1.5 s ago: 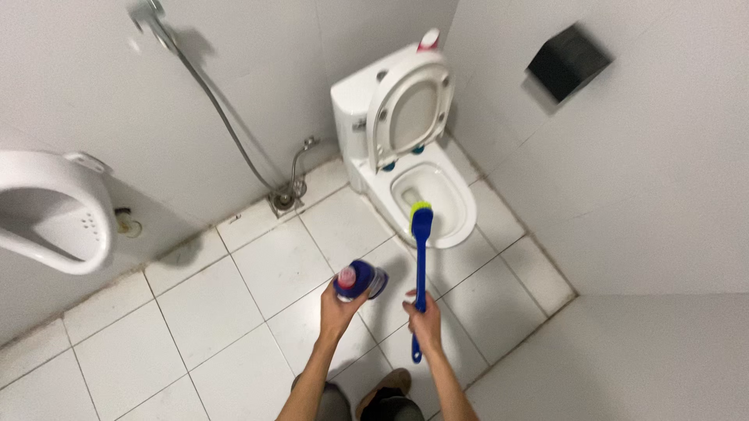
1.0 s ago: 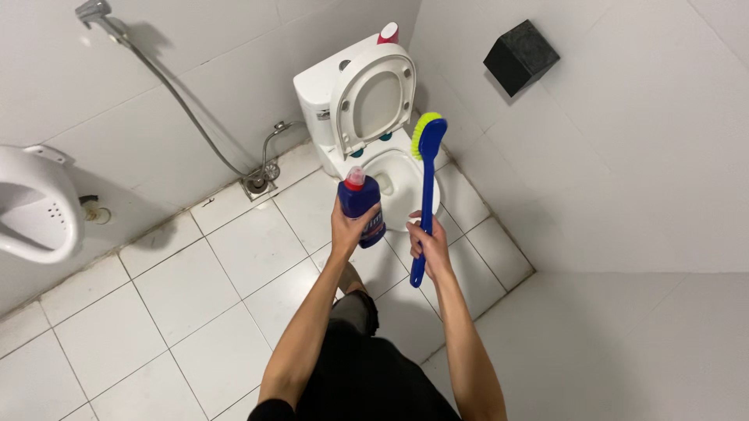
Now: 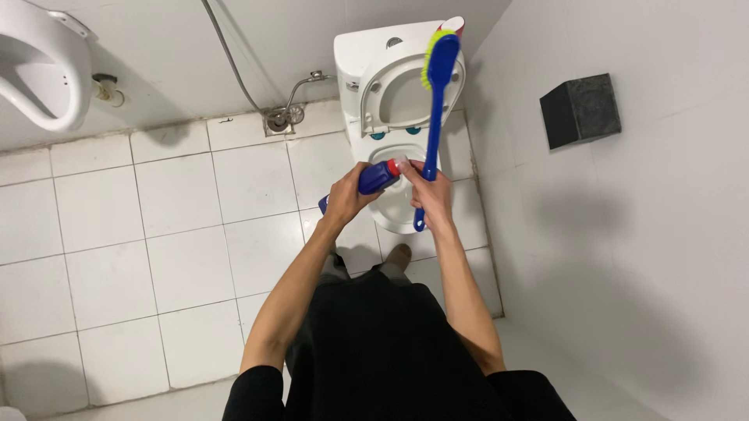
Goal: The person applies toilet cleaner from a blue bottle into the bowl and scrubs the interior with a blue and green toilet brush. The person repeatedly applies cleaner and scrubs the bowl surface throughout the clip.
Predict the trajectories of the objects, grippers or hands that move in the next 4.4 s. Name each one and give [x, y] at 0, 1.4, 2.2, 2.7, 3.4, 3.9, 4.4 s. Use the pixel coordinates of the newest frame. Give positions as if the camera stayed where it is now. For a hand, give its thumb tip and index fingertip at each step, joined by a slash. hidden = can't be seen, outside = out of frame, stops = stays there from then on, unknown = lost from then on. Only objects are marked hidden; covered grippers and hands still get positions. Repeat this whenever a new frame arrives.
blue toilet cleaner bottle: [357, 187] [374, 187] [367, 177] [368, 172] [380, 168] [361, 167] [358, 168]
blue toilet brush with green bristles: [434, 131] [446, 97] [440, 87] [435, 103] [453, 113] [458, 210] [445, 217]
clear plastic bottle cap: [401, 165] [411, 153] [414, 146] [414, 146] [437, 150] hidden hidden
left hand: [383, 193]/[372, 168] [395, 199]/[389, 165] [384, 193]/[388, 158] [378, 187]/[382, 153] [386, 184]/[394, 155] [378, 180]/[375, 158] [373, 169]/[373, 154]
right hand: [403, 165]/[405, 168] [405, 149]/[407, 144] [409, 143]/[414, 137] [410, 148]/[413, 145] [430, 154]/[437, 145] [441, 221]/[442, 235] [431, 223]/[432, 240]

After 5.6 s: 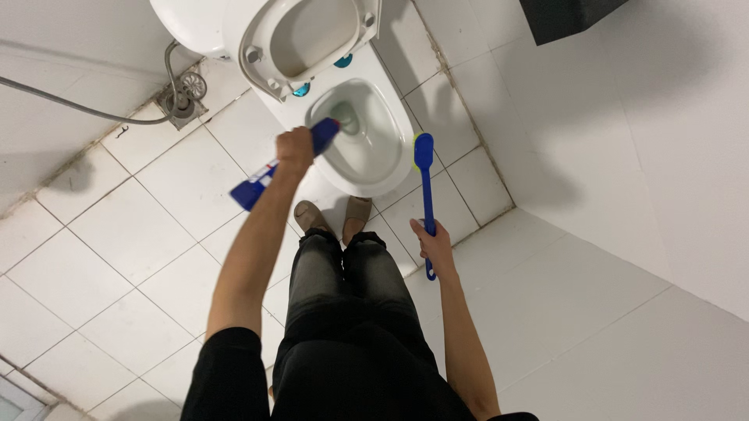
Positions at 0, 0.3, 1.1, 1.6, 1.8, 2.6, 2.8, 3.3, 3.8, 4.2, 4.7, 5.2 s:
blue toilet cleaner bottle: [284, 164] [309, 138] [288, 181] [270, 204] [260, 206] [276, 201] [272, 203] [254, 197] [240, 207] [249, 185] [248, 190] [229, 177]
blue toilet brush with green bristles: [427, 205] [430, 205] [417, 178] [506, 55] [574, 4] outside outside [383, 182] [316, 169] [326, 183] [333, 204] [316, 197]
clear plastic bottle cap: hidden hidden [405, 210] [457, 109] [528, 30] outside outside stops
left hand: [306, 152]/[302, 143] [325, 124]/[323, 116] [310, 184]/[292, 161] [286, 203]/[263, 180] [277, 206]/[256, 184] [292, 203]/[273, 185] [289, 205]/[268, 189] [272, 196]/[248, 186] [258, 204]/[238, 198] [265, 187]/[239, 180] [261, 185]/[245, 168] [247, 167]/[244, 154]
right hand: [412, 221]/[415, 228] [415, 220]/[418, 232] [403, 213]/[402, 203] [447, 122]/[468, 99] [506, 45]/[533, 19] outside outside [384, 201]/[388, 197] [318, 183]/[322, 173] [324, 195]/[331, 181] [331, 213]/[336, 195] [311, 200]/[315, 187]

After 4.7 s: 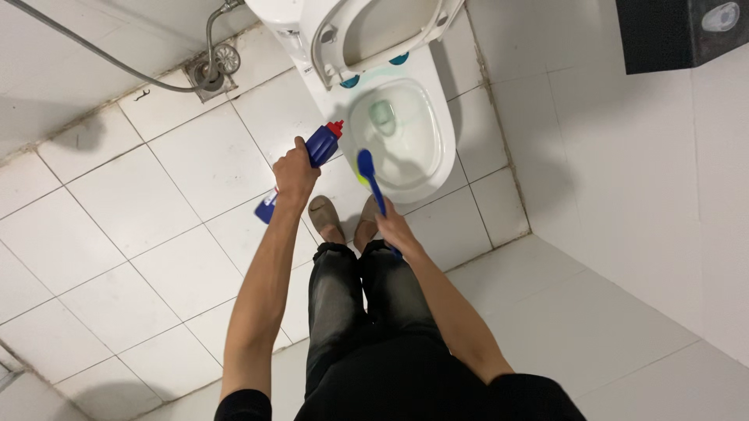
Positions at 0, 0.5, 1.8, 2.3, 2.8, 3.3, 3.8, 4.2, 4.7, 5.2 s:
blue toilet cleaner bottle: [300, 171] [283, 154] [299, 148] [300, 156] [301, 156] [313, 162] [322, 162] [324, 157] [335, 160] [325, 162]
blue toilet brush with green bristles: [379, 199] [362, 189] [362, 123] [354, 151] [365, 148] [444, 128] [472, 186] [463, 171] [427, 213] [404, 213]
left hand: [313, 168]/[300, 147] [304, 146]/[303, 132] [317, 155]/[301, 131] [319, 160]/[304, 137] [318, 163]/[304, 141] [330, 166]/[317, 142] [339, 167]/[327, 142] [341, 167]/[329, 140] [349, 170]/[339, 143] [341, 169]/[329, 142]
right hand: [377, 208]/[383, 190] [357, 191]/[361, 178] [362, 137]/[374, 120] [355, 156]/[364, 138] [367, 163]/[372, 144] [443, 145]/[452, 121] [472, 196]/[478, 175] [471, 192]/[470, 166] [431, 226]/[433, 206] [409, 227]/[414, 205]

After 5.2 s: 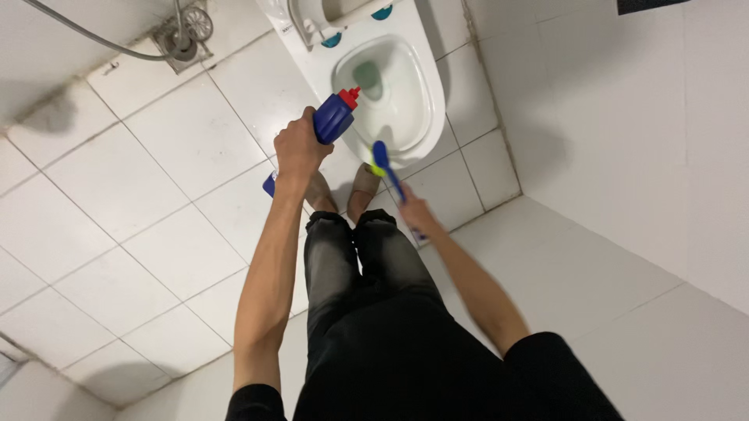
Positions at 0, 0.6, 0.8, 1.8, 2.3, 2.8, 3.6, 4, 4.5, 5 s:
blue toilet cleaner bottle: [312, 140] [313, 140] [313, 138] [321, 138] [315, 134] [313, 132] [298, 142] [297, 135] [298, 145] [302, 138]
blue toilet brush with green bristles: [399, 189] [390, 172] [396, 171] [388, 179] [394, 195] [381, 183] [355, 144] [379, 174] [385, 185] [377, 177]
left hand: [330, 147]/[316, 119] [328, 148]/[314, 119] [328, 148]/[315, 117] [336, 148]/[322, 117] [330, 147]/[315, 121] [327, 146]/[311, 117] [318, 148]/[300, 118] [316, 148]/[297, 123] [316, 149]/[299, 121] [321, 148]/[304, 120]
right hand: [405, 203]/[410, 181] [386, 180]/[393, 165] [389, 177]/[398, 159] [385, 188]/[391, 165] [394, 207]/[396, 183] [377, 193]/[382, 168] [358, 161]/[363, 140] [375, 184]/[383, 164] [381, 189]/[386, 165] [376, 190]/[379, 166]

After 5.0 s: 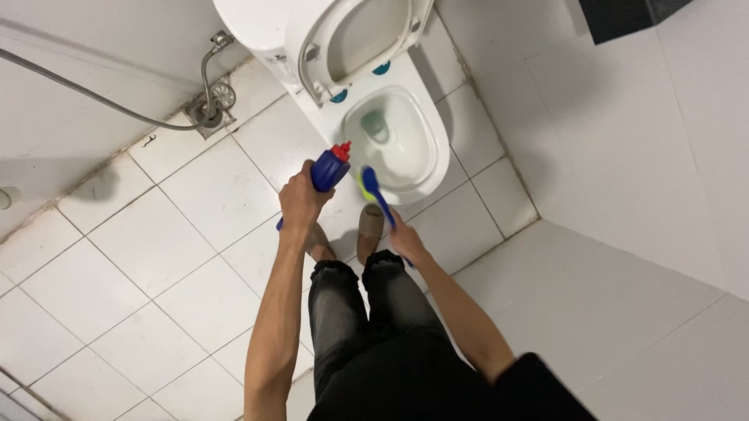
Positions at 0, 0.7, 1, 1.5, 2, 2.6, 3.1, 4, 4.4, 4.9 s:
blue toilet cleaner bottle: [315, 186] [315, 182] [322, 184] [320, 180] [320, 186] [314, 185] [314, 182] [303, 186] [295, 175] [297, 170]
blue toilet brush with green bristles: [387, 214] [406, 223] [377, 183] [370, 180] [377, 188] [385, 196] [381, 200] [378, 205] [366, 163] [360, 162]
left hand: [332, 194]/[316, 170] [333, 191]/[318, 167] [336, 193]/[322, 169] [335, 190]/[320, 167] [335, 191]/[321, 165] [329, 184]/[322, 164] [326, 181]/[318, 160] [317, 170]/[314, 152] stops
right hand: [387, 227]/[389, 204] [404, 235]/[407, 213] [377, 202]/[382, 183] [374, 200]/[378, 181] [380, 205]/[383, 184] [385, 210]/[387, 189] [379, 211]/[385, 192] [373, 208]/[376, 193] [365, 179]/[368, 166] [356, 175]/[362, 160]

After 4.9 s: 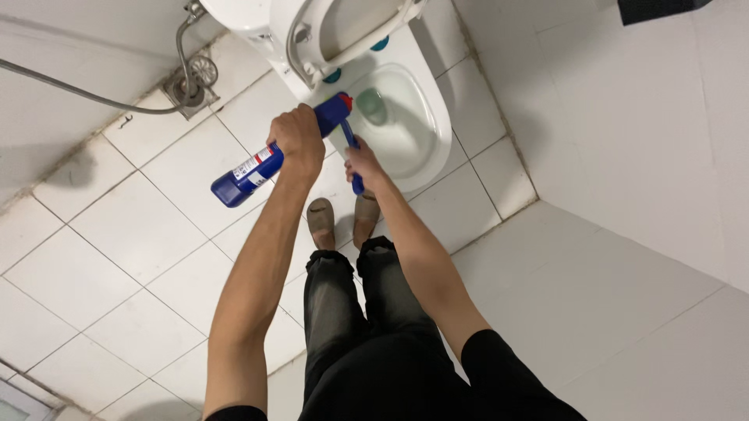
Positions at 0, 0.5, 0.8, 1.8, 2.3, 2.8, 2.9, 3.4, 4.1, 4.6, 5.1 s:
blue toilet cleaner bottle: [281, 150] [271, 153] [274, 152] [288, 140] [294, 146] [291, 144] [297, 141] [293, 149] [309, 148] stops
blue toilet brush with green bristles: [351, 140] [350, 146] [373, 187] [360, 150] [364, 162] [363, 158] [370, 160] [365, 153] [384, 177] [418, 186] [416, 189]
left hand: [303, 145]/[296, 126] [298, 144]/[292, 130] [301, 139]/[295, 124] [311, 154]/[293, 120] [311, 152]/[297, 122] [312, 152]/[296, 121] [313, 153]/[297, 123] [312, 156]/[294, 126] [325, 158]/[312, 129] stops
right hand: [346, 155]/[353, 138] [349, 159]/[353, 145] [368, 193]/[370, 175] [365, 171]/[362, 156] [367, 179]/[367, 160] [368, 176]/[369, 158] [372, 178]/[372, 159] [370, 170]/[371, 150] [393, 196]/[392, 173] [426, 196]/[426, 174] [427, 203]/[423, 182]

